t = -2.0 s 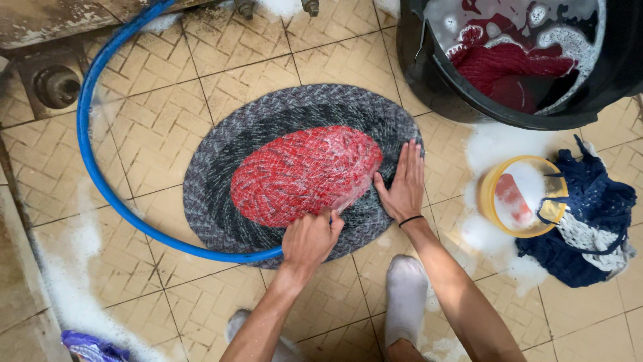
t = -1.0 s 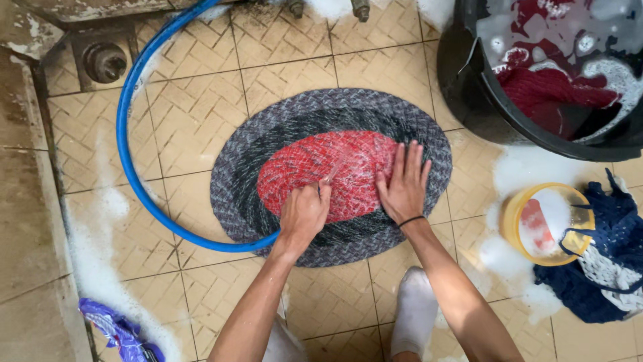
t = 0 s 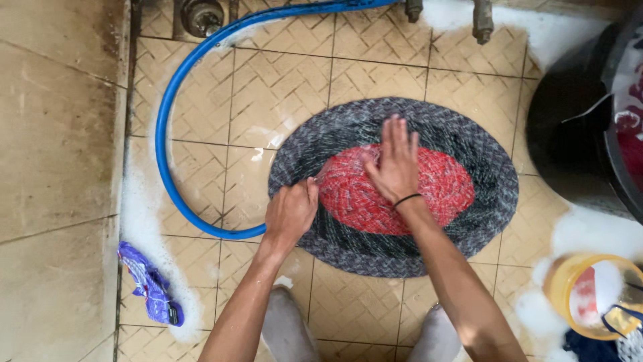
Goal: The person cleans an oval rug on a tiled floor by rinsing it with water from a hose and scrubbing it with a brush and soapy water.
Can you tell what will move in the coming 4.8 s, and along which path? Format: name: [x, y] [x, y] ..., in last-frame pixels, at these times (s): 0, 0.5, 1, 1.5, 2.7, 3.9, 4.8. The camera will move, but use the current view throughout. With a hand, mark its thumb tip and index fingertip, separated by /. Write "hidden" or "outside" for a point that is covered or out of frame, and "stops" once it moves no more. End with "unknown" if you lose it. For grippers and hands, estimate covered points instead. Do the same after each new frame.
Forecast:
blue water hose: [162, 126] [128, 130] [112, 143] [116, 157] [192, 129] [237, 104] [233, 104]
left hand: [313, 178]/[310, 192] [274, 187]/[272, 197] [260, 206]/[254, 213] [264, 230]/[256, 238] [359, 261]/[345, 265] [412, 249]/[397, 251] [398, 219]/[381, 229]
right hand: [360, 154]/[388, 120] [334, 148]/[355, 110] [309, 220]/[310, 182] [358, 222]/[372, 188] [440, 229]/[444, 208] [450, 234]/[490, 217] [448, 203]/[484, 184]

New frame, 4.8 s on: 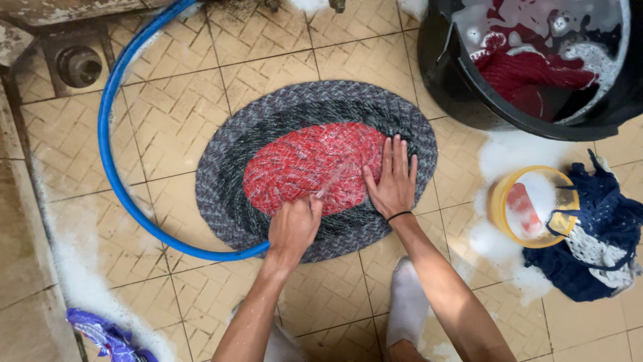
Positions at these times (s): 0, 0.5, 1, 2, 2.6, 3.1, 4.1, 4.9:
blue water hose: [103, 136] [80, 158] [80, 158] [41, 207] [32, 228] [35, 224] [43, 182] [43, 182]
left hand: [315, 196]/[308, 211] [264, 191]/[262, 207] [266, 201]/[263, 214] [203, 228]/[203, 243] [187, 241]/[187, 253] [195, 249]/[193, 259] [308, 217]/[297, 186] [246, 188]/[229, 162]
right hand: [366, 168]/[390, 139] [363, 169]/[383, 141] [330, 161]/[358, 127] [233, 181]/[237, 137] [218, 215]/[210, 171] [286, 199]/[276, 167] [314, 200]/[313, 170] [272, 192]/[262, 160]

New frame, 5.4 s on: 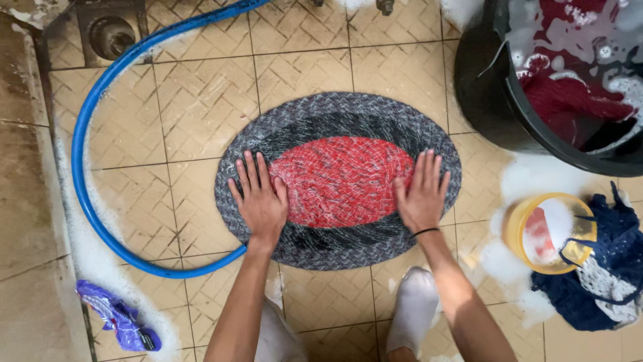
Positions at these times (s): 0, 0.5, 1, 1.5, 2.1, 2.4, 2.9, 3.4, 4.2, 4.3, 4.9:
blue water hose: [78, 141] [78, 141] [78, 141] [70, 157] [101, 150] [156, 139] [162, 120] [154, 110] [426, 89] [445, 87] [488, 106]
left hand: [279, 179]/[257, 155] [340, 217]/[340, 186] [319, 205]/[293, 179] [255, 239]/[246, 234] [298, 270]/[293, 256] [404, 240]/[392, 225] [393, 212]/[385, 235] [313, 269]/[298, 293] [270, 196]/[272, 214] [275, 194]/[277, 209] [279, 183]/[286, 198]
right hand: [396, 176]/[423, 151] [367, 209]/[377, 177] [334, 212]/[349, 181] [345, 224]/[341, 197] [357, 278]/[336, 250] [335, 305]/[329, 284] [327, 272]/[310, 253] [323, 242]/[316, 230] [430, 183]/[440, 168] [430, 190]/[430, 170] [494, 170]/[487, 163]

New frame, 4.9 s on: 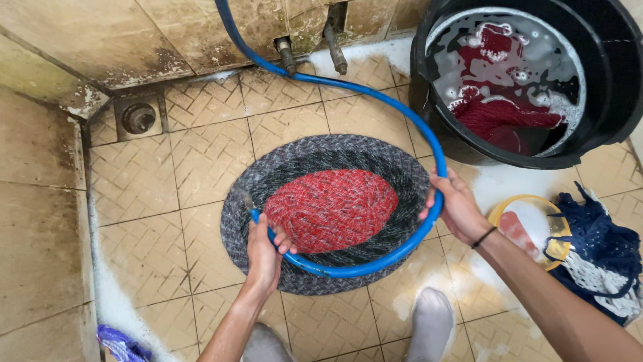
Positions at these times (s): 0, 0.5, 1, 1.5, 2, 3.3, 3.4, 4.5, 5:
blue water hose: [427, 133] [435, 126] [468, 88] [637, 2] outside [575, 11] [576, 10] [527, 139] [527, 139]
left hand: [261, 214]/[269, 226] [260, 203]/[270, 215] [276, 188]/[287, 203] [375, 124]/[375, 142] [451, 73]/[436, 87] [442, 117]/[439, 105] [441, 115]/[441, 107] [339, 229]/[338, 203] [304, 232]/[308, 204]
right hand: [434, 176]/[430, 173] [426, 175]/[421, 160] [470, 152]/[463, 119] [639, 88]/[626, 77] [583, 103]/[599, 78] [472, 157]/[458, 151] [472, 160]/[461, 151] [338, 230]/[338, 198] [339, 223]/[339, 194]

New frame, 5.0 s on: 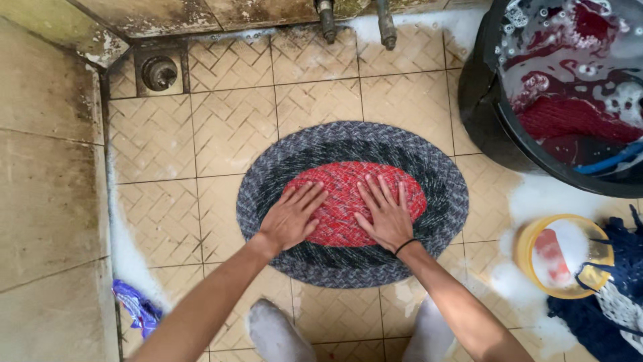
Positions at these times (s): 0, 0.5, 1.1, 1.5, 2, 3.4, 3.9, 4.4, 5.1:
yellow plastic bowl: [565, 255] [565, 255] [565, 255] [565, 255] [565, 255] [471, 232] [391, 204] [380, 201] [378, 200]
pink scrub brush: [552, 256] [552, 256] [552, 256] [552, 256] [552, 256] [471, 234] [385, 207] [368, 200] [370, 210]
left hand: [318, 221]/[326, 191] [303, 196]/[287, 169] [315, 178]/[316, 151] [311, 207]/[294, 181] [344, 232]/[350, 205] [440, 238]/[441, 209] [364, 221]/[352, 186] [357, 218]/[350, 195] [351, 213]/[339, 188]
right hand: [356, 215]/[361, 183] [372, 180]/[382, 149] [340, 174]/[342, 143] [355, 199]/[373, 168] [392, 225]/[390, 201] [465, 282]/[464, 257] [396, 230]/[389, 195] [378, 219]/[360, 191] [366, 221]/[357, 208]

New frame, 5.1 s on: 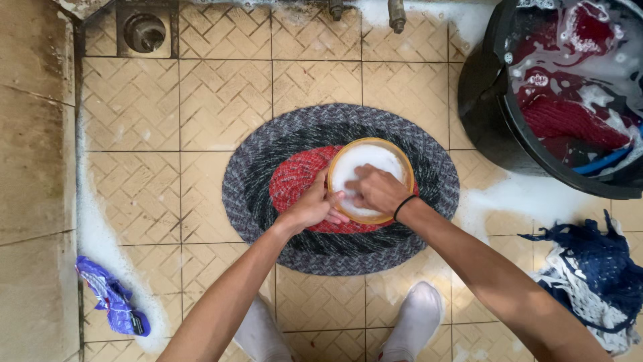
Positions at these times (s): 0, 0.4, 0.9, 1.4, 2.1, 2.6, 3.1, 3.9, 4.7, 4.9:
yellow plastic bowl: [371, 181] [370, 182] [372, 183] [370, 181] [371, 181] [343, 164] [313, 168] [309, 168] [309, 181] [302, 180]
pink scrub brush: [362, 191] [381, 171] [361, 196] [366, 173] [354, 179] [408, 153] [399, 176] [366, 177] [304, 166] [290, 182]
left hand: [343, 191]/[332, 166] [344, 193]/[333, 166] [344, 194]/[333, 167] [343, 192]/[331, 166] [342, 190]/[338, 160] [308, 180]/[307, 144] [280, 183]/[275, 148] [280, 186]/[272, 151] [279, 199]/[273, 159] [270, 198]/[263, 160]
right hand: [356, 202]/[348, 188] [375, 174]/[366, 150] [369, 214]/[348, 196] [370, 179]/[355, 162] [361, 191]/[347, 169] [405, 175]/[410, 142] [394, 196]/[400, 162] [361, 197]/[368, 157] [315, 186]/[310, 150] [302, 203]/[288, 168]

